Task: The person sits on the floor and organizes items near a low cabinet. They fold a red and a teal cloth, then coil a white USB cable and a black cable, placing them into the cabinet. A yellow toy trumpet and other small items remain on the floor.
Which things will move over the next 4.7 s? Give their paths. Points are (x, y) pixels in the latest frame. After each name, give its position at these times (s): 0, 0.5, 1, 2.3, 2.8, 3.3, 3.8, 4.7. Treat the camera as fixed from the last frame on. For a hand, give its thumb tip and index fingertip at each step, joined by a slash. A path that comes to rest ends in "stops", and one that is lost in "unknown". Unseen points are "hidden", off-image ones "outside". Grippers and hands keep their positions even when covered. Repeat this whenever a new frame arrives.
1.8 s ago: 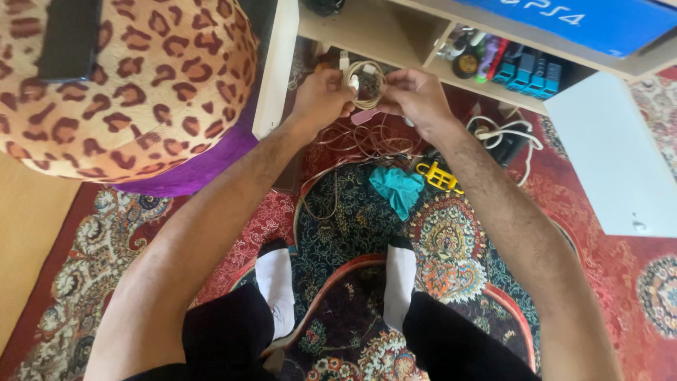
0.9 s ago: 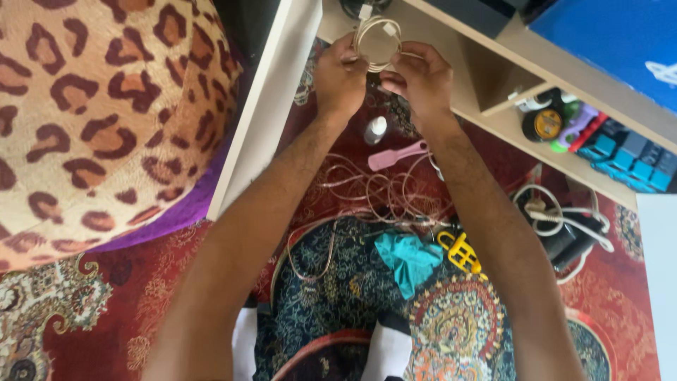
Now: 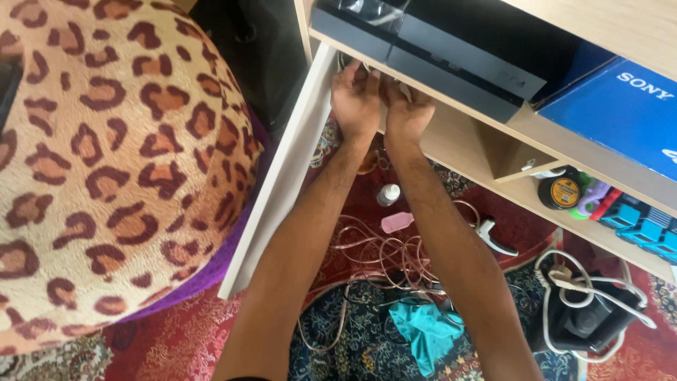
white USB cable: (368, 70) hidden hidden hidden hidden hidden hidden (424, 93)
black cable: (421, 292) (421, 292) (421, 292) (421, 292) (408, 305) (404, 287) (393, 258) (510, 146)
teal cloth: (425, 331) (425, 331) (425, 331) (425, 331) (425, 331) (425, 331) (425, 368) (527, 327)
left hand: (374, 73)/(364, 56) (366, 75)/(366, 64) (367, 81)/(371, 71) (307, 254)/(299, 238) (326, 297)/(329, 256) (344, 293)/(348, 256) (410, 286)/(400, 269) (462, 195)/(459, 201)
right hand: (388, 80)/(404, 67) (380, 67)/(388, 62) (381, 71)/(387, 65) (370, 270)/(365, 264) (414, 328)/(408, 311) (405, 294)/(404, 285) (410, 280)/(404, 273) (543, 191)/(546, 175)

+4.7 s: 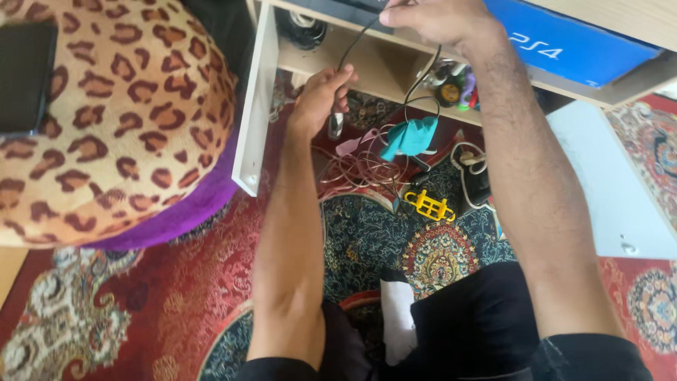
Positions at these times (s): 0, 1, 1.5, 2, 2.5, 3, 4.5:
black cable: (372, 23) (382, 18) (422, 17) outside outside (367, 6) (306, 25)
teal cloth: (410, 138) (394, 145) (437, 132) (427, 124) (402, 169) stops
left hand: (350, 67)/(354, 80) (415, 86)/(403, 101) outside/(427, 20) outside (337, 16)/(321, 48) (355, 21)/(342, 42) (331, 30)/(320, 46)
right hand: (383, 22)/(387, 18) (407, 7)/(401, 9) outside/(407, 32) (419, 23)/(412, 43) outside (412, 18)/(400, 17) (328, 15)/(329, 21)

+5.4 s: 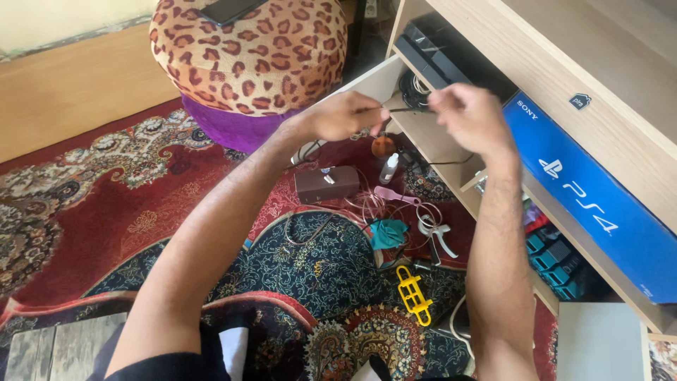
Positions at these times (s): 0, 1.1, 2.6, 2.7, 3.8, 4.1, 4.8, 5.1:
black cable: (410, 109) (415, 79) (438, 66) (432, 54) (451, 50) (442, 59) (404, 80) (424, 66)
left hand: (385, 117)/(371, 135) (380, 103)/(379, 122) (341, 119)/(340, 113) (348, 111)/(346, 102) (381, 82)/(379, 105) (352, 74)/(355, 93) (384, 91)/(381, 108) (366, 85)/(365, 98)
right hand: (434, 99)/(433, 104) (453, 73)/(454, 76) (500, 58)/(490, 71) (496, 60)/(487, 73) (519, 45)/(503, 61) (520, 51)/(506, 64) (425, 77)/(420, 82) (482, 56)/(470, 66)

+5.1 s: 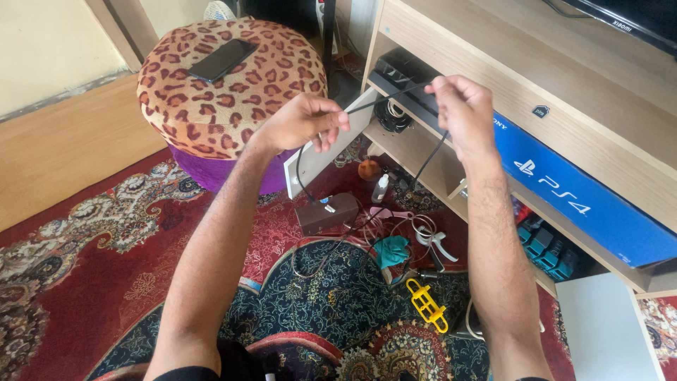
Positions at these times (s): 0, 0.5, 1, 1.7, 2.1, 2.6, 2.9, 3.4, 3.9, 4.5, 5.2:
black cable: (391, 95) (380, 113) (392, 87) (376, 90) (352, 111) (343, 132) (351, 120) (380, 98) (381, 106) (371, 126) (370, 120)
left hand: (344, 118)/(345, 129) (367, 120)/(369, 127) (354, 144)/(350, 141) (359, 104)/(364, 107) (356, 122)/(364, 124) (353, 134)/(364, 133) (362, 128)/(372, 139) (390, 141)/(407, 144) (348, 107)/(349, 102) (364, 104)/(376, 102) (371, 107)/(362, 104)
right hand: (438, 81)/(430, 90) (393, 117)/(390, 116) (444, 70)/(433, 83) (397, 111)/(386, 93) (368, 124)/(361, 113) (367, 141)/(357, 133) (372, 128)/(366, 119) (408, 94)/(396, 92) (412, 96)/(401, 94) (393, 114)/(381, 113) (380, 109)/(379, 104)

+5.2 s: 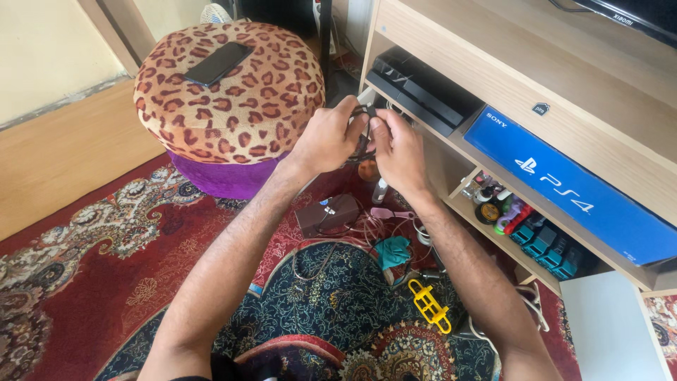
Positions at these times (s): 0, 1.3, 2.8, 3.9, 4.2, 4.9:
black cable: (363, 132) (366, 134) (382, 109) (356, 136) (352, 143) (367, 111)
left hand: (364, 119)/(354, 115) (357, 106)/(364, 129) (364, 147)/(386, 165) (336, 108)/(348, 123) (342, 113)/(339, 134) (369, 107)/(355, 121)
right hand: (373, 121)/(372, 114) (374, 128)/(360, 133) (408, 106)/(396, 106) (377, 127)/(366, 131) (369, 135)/(357, 138) (374, 122)/(380, 104)

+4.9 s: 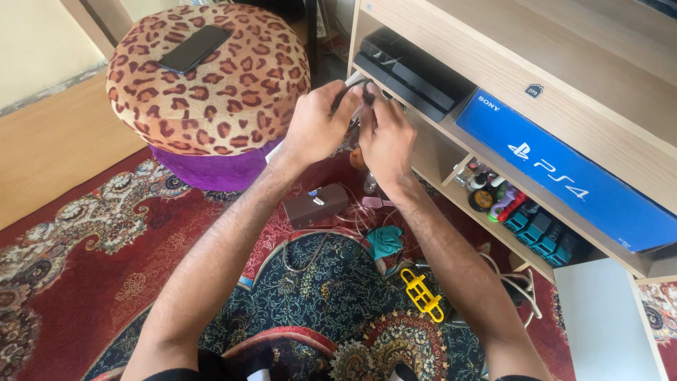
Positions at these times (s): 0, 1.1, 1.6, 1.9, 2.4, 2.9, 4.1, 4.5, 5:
black cable: (357, 95) (324, 100) (329, 110) (334, 112) (332, 127) (312, 98) (323, 93) (337, 86) (342, 109)
left hand: (358, 91)/(345, 106) (317, 60)/(315, 89) (332, 75)/(335, 103) (340, 72)/(343, 96) (338, 72)/(343, 97) (287, 46)/(288, 78) (295, 58)/(306, 74) (324, 72)/(332, 77) (333, 73)/(345, 85)
right hand: (365, 107)/(370, 87) (360, 103)/(354, 92) (379, 75)/(344, 102) (373, 68)/(363, 109) (357, 84)/(342, 107) (337, 129)/(321, 122) (344, 106)/(322, 100) (358, 97)/(342, 101) (371, 86)/(359, 117)

